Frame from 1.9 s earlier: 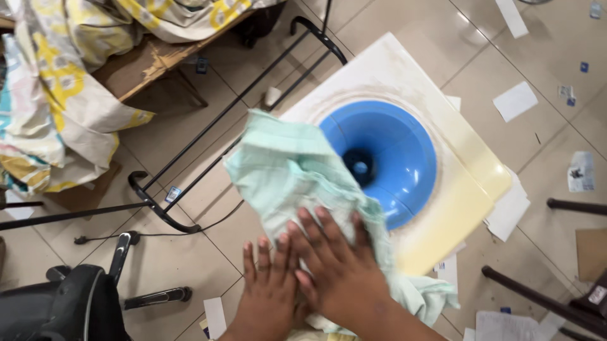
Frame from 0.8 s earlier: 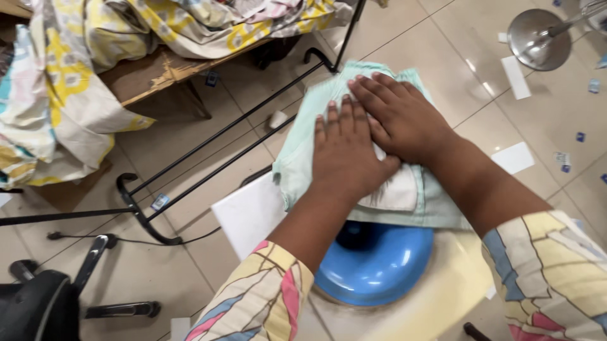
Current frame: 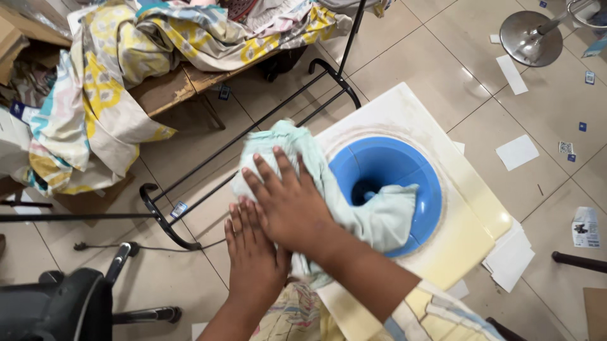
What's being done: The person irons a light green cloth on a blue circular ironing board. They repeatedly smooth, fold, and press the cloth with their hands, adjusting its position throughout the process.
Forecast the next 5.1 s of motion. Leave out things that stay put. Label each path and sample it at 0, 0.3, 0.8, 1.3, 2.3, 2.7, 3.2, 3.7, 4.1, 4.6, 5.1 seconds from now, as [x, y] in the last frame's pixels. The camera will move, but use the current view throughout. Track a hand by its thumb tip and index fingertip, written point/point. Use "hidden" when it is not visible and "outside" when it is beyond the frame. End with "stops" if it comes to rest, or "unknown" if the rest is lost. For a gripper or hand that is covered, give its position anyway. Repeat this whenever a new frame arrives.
light green cloth: [318, 201] [326, 240] [414, 208] [394, 156] [325, 177] [362, 244] [424, 185] [379, 141] [382, 137] [316, 172] [356, 238]
left hand: [287, 238]/[255, 204] [316, 324]/[286, 288] [470, 274]/[461, 212] [432, 169]/[413, 90] [291, 227]/[251, 196] [369, 340]/[317, 296] [466, 272]/[457, 200] [427, 152]/[402, 96] [373, 129]/[331, 88] [287, 210]/[244, 180] [386, 334]/[334, 273]
right hand: [254, 204]/[247, 167] [299, 292]/[282, 252] [451, 258]/[449, 213] [415, 131]/[402, 102] [253, 192]/[242, 161] [335, 311]/[310, 269] [464, 208]/[458, 172] [405, 98]/[400, 76] [339, 94]/[334, 67] [248, 177]/[241, 140] [334, 300]/[309, 256]

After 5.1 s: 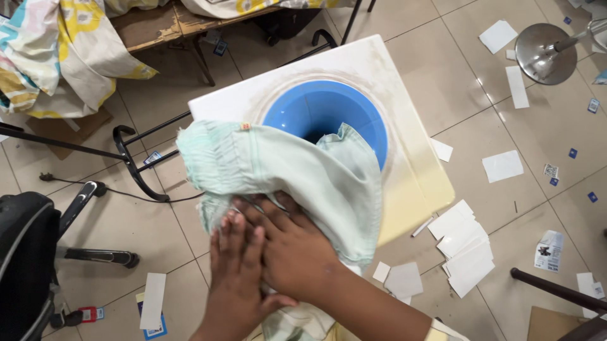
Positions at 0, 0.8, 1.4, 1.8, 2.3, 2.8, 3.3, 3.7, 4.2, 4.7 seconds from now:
light green cloth: [289, 204] [373, 138] [348, 117] [303, 129] [289, 160] [318, 187] [332, 177] [313, 183] [307, 171] [340, 200]
left hand: [296, 301]/[254, 231] [427, 217]/[448, 154] [385, 115]/[379, 28] [306, 114]/[263, 38] [275, 194]/[220, 148] [356, 277]/[336, 202] [360, 221]/[342, 185] [290, 216]/[320, 182] [305, 217]/[313, 173] [296, 214]/[312, 158]
right hand: [254, 261]/[238, 213] [419, 166]/[433, 132] [365, 57]/[362, 26] [263, 78]/[263, 47] [226, 153]/[214, 116] [328, 226]/[331, 184] [347, 202]/[352, 174] [291, 207]/[324, 185] [309, 224]/[349, 174] [386, 231]/[384, 188]

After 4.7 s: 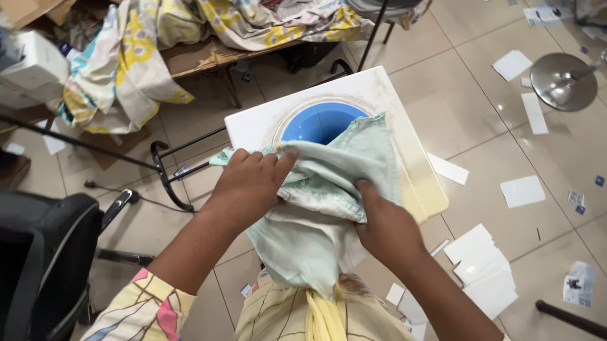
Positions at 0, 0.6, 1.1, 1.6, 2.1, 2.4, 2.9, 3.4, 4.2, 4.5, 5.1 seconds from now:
light green cloth: [318, 194] [332, 203] [321, 183] [325, 172] [285, 160] [279, 172] [305, 173] [306, 174] [311, 122] [335, 113] [337, 116]
left hand: [276, 203]/[292, 153] [289, 165]/[284, 125] [328, 234]/[318, 168] [359, 211]/[324, 175] [250, 184]/[289, 157] [275, 210]/[281, 163] [346, 199]/[309, 171] [293, 216]/[296, 175] [318, 162]/[301, 102] [317, 139]/[346, 84] [328, 112]/[338, 86]
right hand: [360, 225]/[361, 186] [405, 153]/[413, 120] [326, 225]/[335, 169] [350, 210]/[340, 160] [259, 185]/[285, 168] [276, 208]/[291, 176] [350, 198]/[319, 157] [297, 210]/[316, 175] [338, 145]/[311, 96] [329, 143]/[356, 97] [336, 143]/[355, 107]

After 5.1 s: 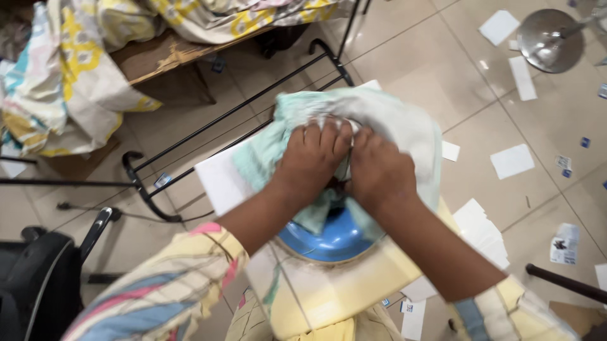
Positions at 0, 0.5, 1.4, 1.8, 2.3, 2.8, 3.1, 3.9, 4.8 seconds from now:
light green cloth: [346, 152] [298, 204] [362, 147] [302, 172] [356, 156] [347, 148] [303, 161] [337, 249] [344, 231]
left hand: [335, 148]/[345, 120] [300, 230]/[284, 209] [354, 146]/[367, 119] [300, 192]/[285, 162] [345, 149]/[367, 129] [334, 141]/[341, 118] [290, 172]/[278, 145] [328, 299]/[327, 234] [343, 267]/[331, 220]
right hand: [347, 180]/[365, 138] [303, 199]/[273, 188] [358, 169]/[376, 140] [295, 168]/[283, 141] [341, 185]/[376, 160] [353, 164]/[365, 142] [317, 163]/[304, 135] [336, 298]/[330, 221] [330, 238]/[341, 196]

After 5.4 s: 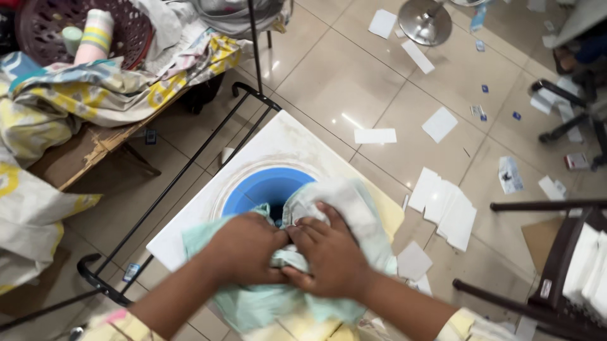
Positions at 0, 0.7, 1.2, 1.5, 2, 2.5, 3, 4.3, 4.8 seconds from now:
light green cloth: [299, 246] [326, 213] [336, 255] [274, 206] [305, 185] [338, 188] [284, 227] [283, 184] [302, 157]
left hand: [289, 279]/[280, 248] [360, 231]/[326, 228] [327, 291]/[323, 254] [289, 246]/[293, 214] [284, 189]/[295, 156] [321, 176]/[334, 158] [321, 250]/[276, 230] [274, 212]/[259, 204] [267, 160]/[268, 135]
right hand: [288, 270]/[292, 228] [337, 233]/[289, 221] [330, 266]/[331, 234] [314, 238]/[297, 197] [306, 209]/[312, 160] [321, 212]/[343, 166] [300, 228]/[267, 216] [279, 193]/[265, 172] [314, 164]/[311, 132]

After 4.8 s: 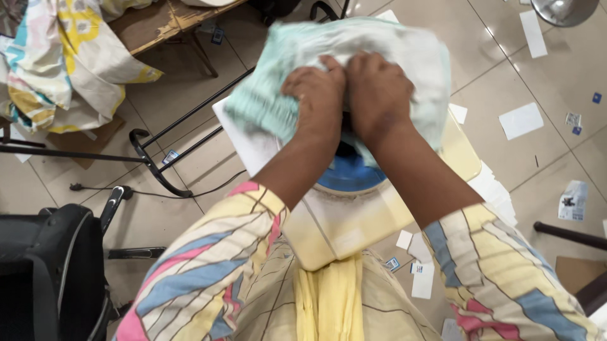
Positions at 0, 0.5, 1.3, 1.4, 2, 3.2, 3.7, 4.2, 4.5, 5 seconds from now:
light green cloth: [346, 85] [383, 121] [312, 116] [313, 118] [352, 176] [290, 200] [279, 132] [360, 82] [353, 80] [392, 150]
left hand: [310, 79]/[318, 51] [382, 99]/[401, 89] [311, 159]/[292, 136] [284, 184]/[273, 137] [373, 219]/[344, 182] [269, 247]/[243, 198] [279, 159]/[237, 100] [346, 90]/[333, 41] [383, 99]/[396, 44] [395, 198]/[421, 156]
right hand: [357, 95]/[365, 59] [344, 143]/[399, 136] [333, 122]/[319, 112] [330, 143]/[327, 140] [360, 204]/[356, 159] [236, 253]/[245, 184] [237, 142]/[240, 92] [338, 54]/[344, 55] [387, 76]/[396, 54] [408, 190]/[428, 162]

